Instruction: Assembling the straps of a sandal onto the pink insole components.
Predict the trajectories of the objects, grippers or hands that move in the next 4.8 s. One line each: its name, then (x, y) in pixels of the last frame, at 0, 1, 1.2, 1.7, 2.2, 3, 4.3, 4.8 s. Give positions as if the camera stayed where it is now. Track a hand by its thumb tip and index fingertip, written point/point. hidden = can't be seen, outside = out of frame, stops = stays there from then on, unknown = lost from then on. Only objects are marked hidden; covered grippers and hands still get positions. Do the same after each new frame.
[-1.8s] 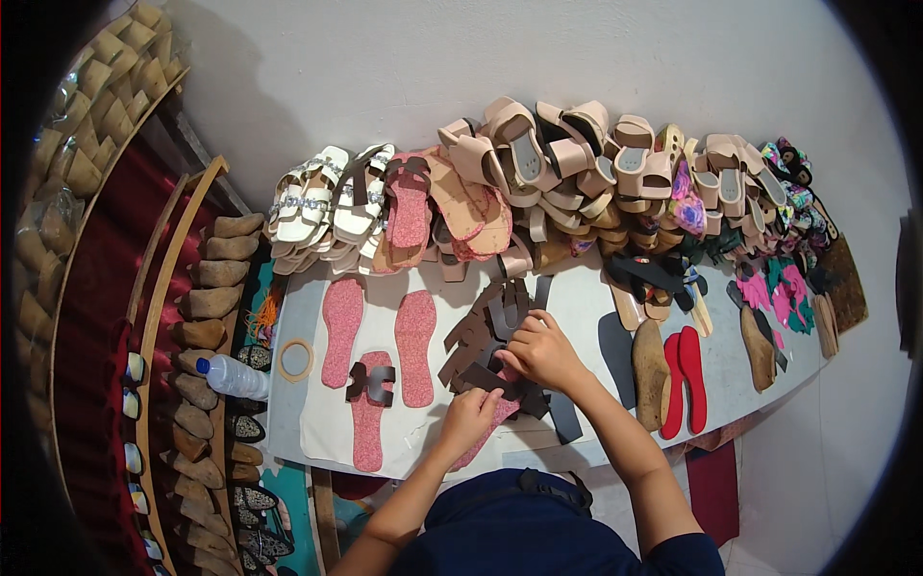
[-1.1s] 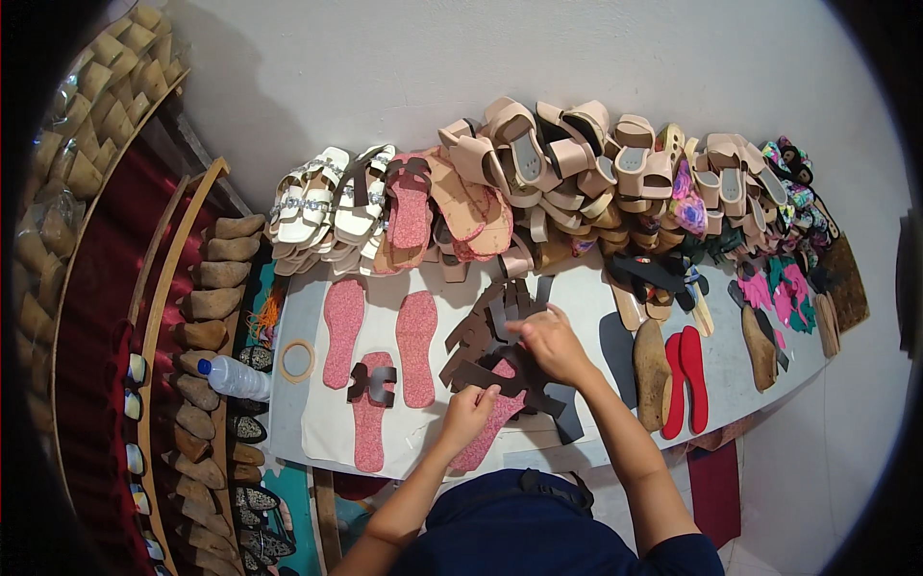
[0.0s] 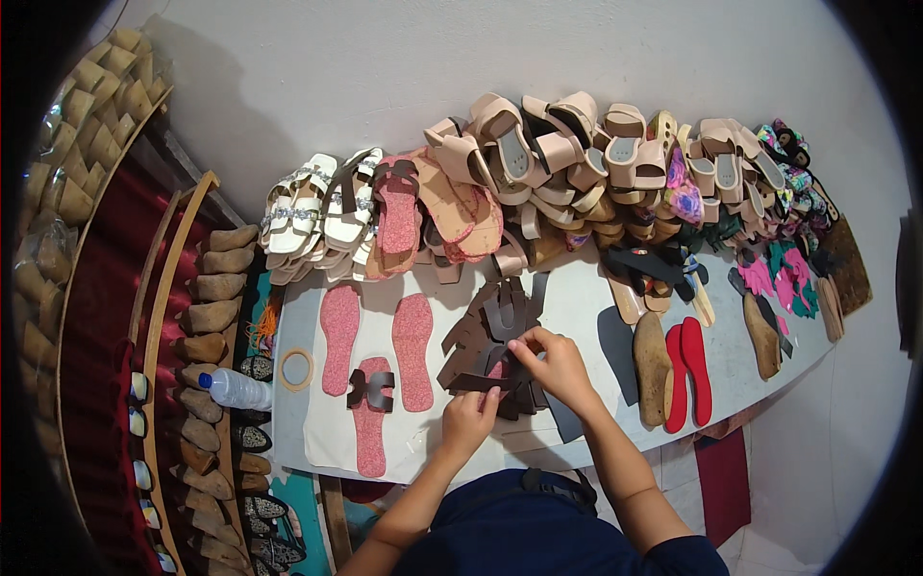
pink insole: (487, 399) (490, 398) (489, 397) (497, 400) (499, 398) (496, 382) stops
dark brown H-shaped strap: (503, 373) (500, 371) (499, 370) (503, 373) (503, 370) (496, 357) (502, 352) (492, 347)
left hand: (497, 392)/(487, 395) (480, 390)/(485, 388) (464, 381)/(475, 390) (472, 383)/(483, 377) (476, 379)/(487, 389) (470, 363)/(477, 381) (475, 365)/(486, 362) (465, 367)/(476, 360)
right hand: (518, 346)/(524, 349) (547, 355)/(541, 346) (555, 354)/(542, 345) (544, 351)/(535, 336) (542, 363)/(538, 337) (537, 345)/(534, 318) (528, 342)/(523, 334) (528, 346)/(522, 333)

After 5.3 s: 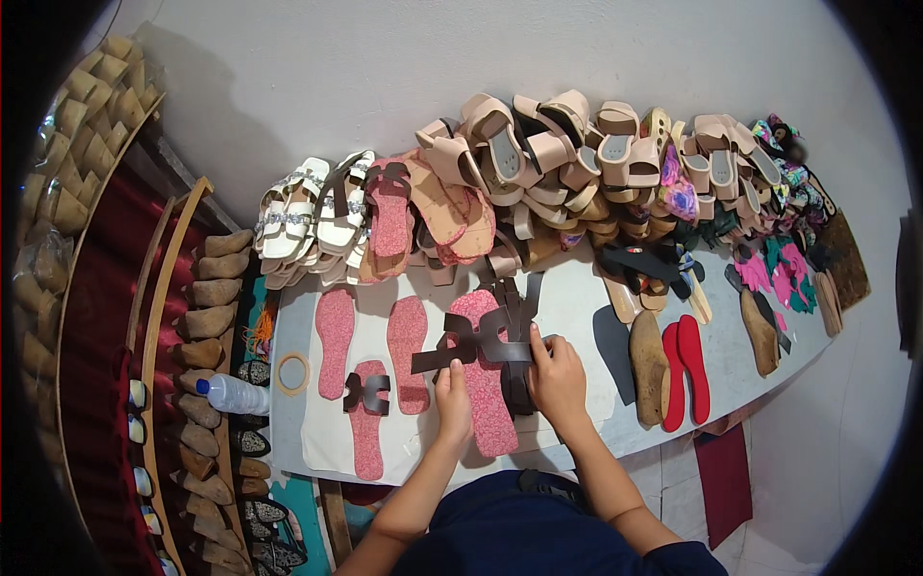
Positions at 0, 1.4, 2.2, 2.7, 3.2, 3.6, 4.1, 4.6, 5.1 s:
pink insole: (483, 374) (494, 365) (504, 362) (501, 368) (504, 360) (508, 355) (497, 359) stops
dark brown H-shaped strap: (479, 341) (485, 329) (505, 330) (500, 335) (514, 325) (516, 321) (499, 325) stops
left hand: (454, 363)/(468, 361) (466, 354)/(475, 348) (474, 356)/(484, 371) (477, 363)/(469, 379) (471, 376)/(489, 370) (456, 367)/(434, 342) (456, 357)/(453, 341) (454, 357)/(454, 346) (459, 359)/(458, 347)
right hand: (539, 367)/(536, 333) (512, 348)/(513, 335) (525, 349)/(526, 333) (523, 352)/(521, 344) (532, 346)/(529, 335) (538, 341)/(534, 330) (523, 346)/(521, 333) stops

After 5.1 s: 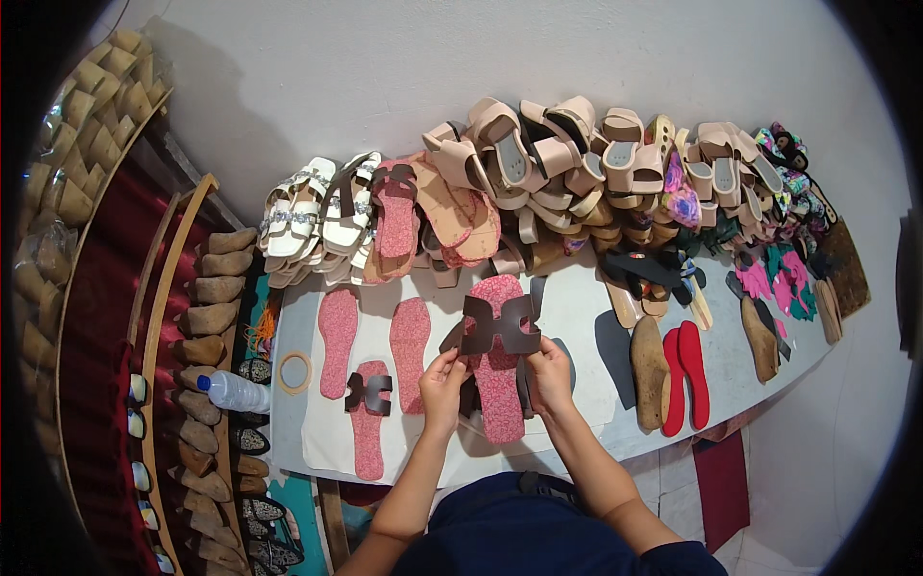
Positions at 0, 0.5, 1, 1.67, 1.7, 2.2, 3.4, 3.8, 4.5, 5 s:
pink insole: (498, 361) (499, 361) (495, 364) (493, 371) (493, 371) (485, 380) (381, 425) (334, 432) (315, 426) (305, 428)
dark brown H-shaped strap: (498, 325) (500, 326) (500, 328) (490, 338) (490, 338) (481, 351) (374, 388) (321, 398) (309, 394) (302, 399)
left hand: (462, 361)/(461, 349) (472, 362)/(473, 347) (472, 361)/(476, 349) (473, 370)/(476, 351) (472, 371)/(476, 351) (467, 376)/(471, 363) (371, 414)/(374, 405) (326, 426)/(328, 418) (311, 423)/(302, 410) (305, 429)/(288, 415)
right hand: (520, 348)/(520, 333) (520, 346)/(520, 333) (517, 349)/(516, 337) (513, 356)/(510, 346) (513, 356)/(509, 346) (504, 360)/(497, 356) (405, 404)/(396, 401) (349, 426)/(350, 417) (326, 431)/(334, 421) (333, 441)/(335, 434)

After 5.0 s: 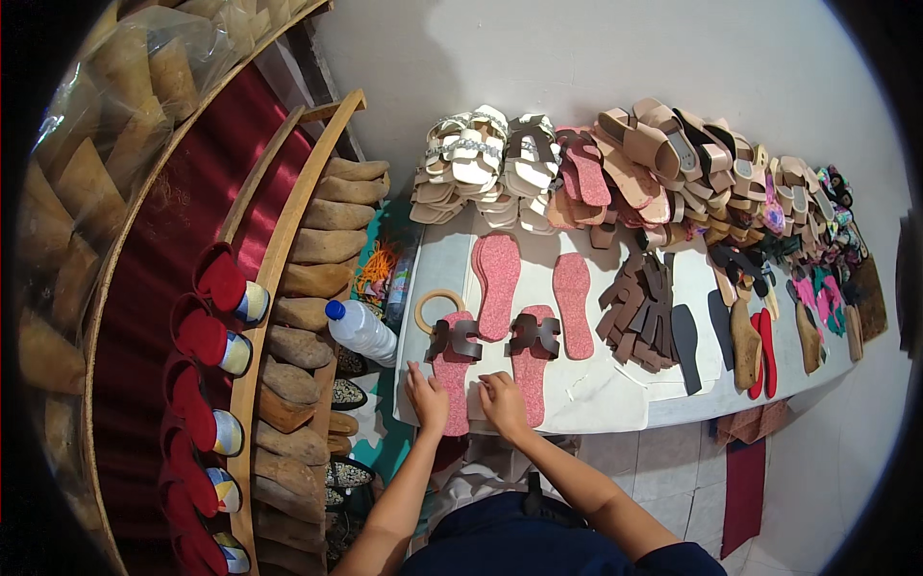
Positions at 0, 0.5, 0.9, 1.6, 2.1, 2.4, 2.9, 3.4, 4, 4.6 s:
pink insole: (573, 305) (574, 305) (581, 295) (602, 314) (610, 313) (615, 316) (633, 323) (655, 329) (667, 328) (660, 338)
dark brown H-shaped strap: (653, 307) (653, 307) (653, 307) (649, 301) (639, 302) (643, 291) (684, 282) (648, 292) (656, 301) (651, 311)
left hand: (434, 378)/(415, 361) (562, 385)/(565, 361) (583, 352)/(576, 339) (577, 319)/(613, 317) (592, 319)/(621, 322) (596, 320)/(624, 323) (615, 325)/(639, 333) (634, 327)/(660, 338) (653, 331)/(663, 343) (649, 316)/(661, 328)
right hand: (480, 389)/(482, 381) (574, 348)/(593, 330) (578, 344)/(591, 320) (657, 310)/(665, 299) (641, 309)/(657, 300) (650, 311)/(652, 306) (703, 277)/(699, 276) (690, 300)/(677, 300) (698, 285)/(692, 277) (695, 294)/(691, 291)

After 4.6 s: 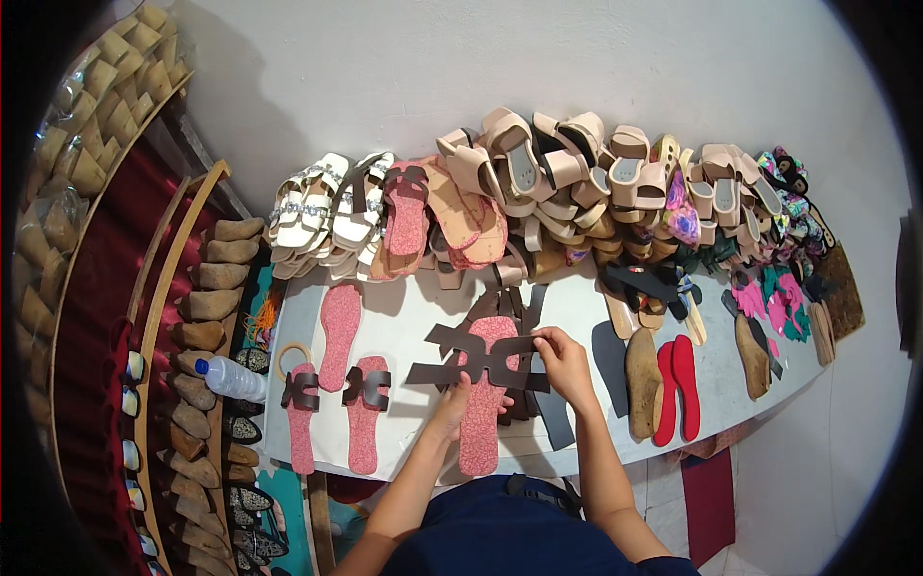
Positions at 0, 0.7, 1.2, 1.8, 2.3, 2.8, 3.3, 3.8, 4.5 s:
left hand: (461, 375)/(499, 381) (470, 372)/(504, 378) (477, 371)/(507, 377) (478, 371)/(504, 375) (481, 367)/(504, 368) (484, 367)/(504, 368) (469, 357)/(500, 361) stops
right hand: (539, 342)/(535, 337) (541, 346)/(539, 331) (528, 344)/(527, 334) (530, 345)/(521, 335) (524, 361)/(519, 334) (527, 358)/(520, 335) (536, 372)/(537, 344) (528, 366)/(527, 344) (517, 366)/(512, 355)

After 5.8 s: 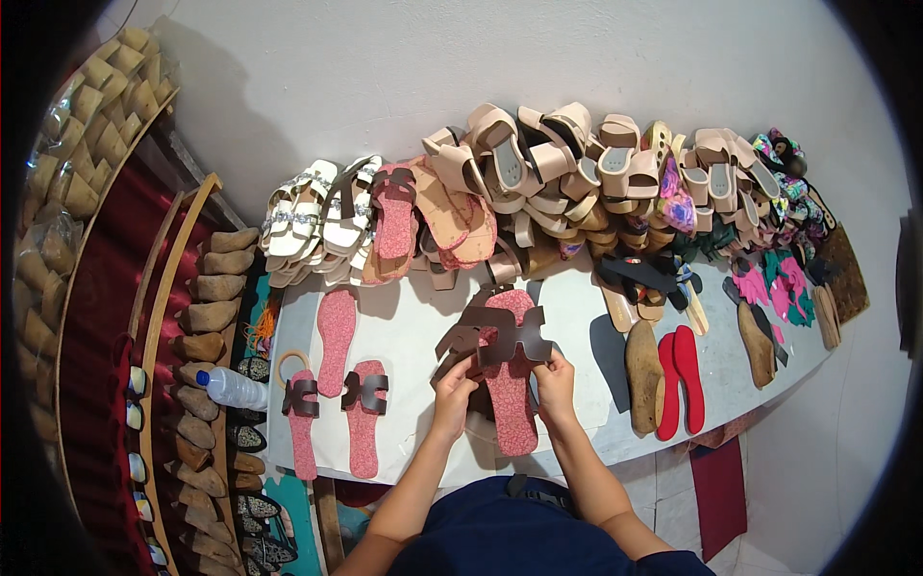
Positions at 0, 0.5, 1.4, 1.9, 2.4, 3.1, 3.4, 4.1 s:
dark brown H-shaped strap: (512, 334) (505, 336) (505, 336) (494, 346) (488, 353) (500, 346) stops
left hand: (474, 375)/(475, 353) (474, 372)/(482, 365) (478, 376)/(480, 365) (481, 374)/(481, 360) (480, 376)/(481, 363) (471, 370)/(475, 357) (473, 365)/(480, 354) (439, 359)/(441, 340)
right hand: (527, 357)/(524, 349) (523, 357)/(520, 352) (524, 357)/(520, 354) (514, 359)/(510, 351) (510, 364)/(506, 355) (518, 358)/(515, 350) stops

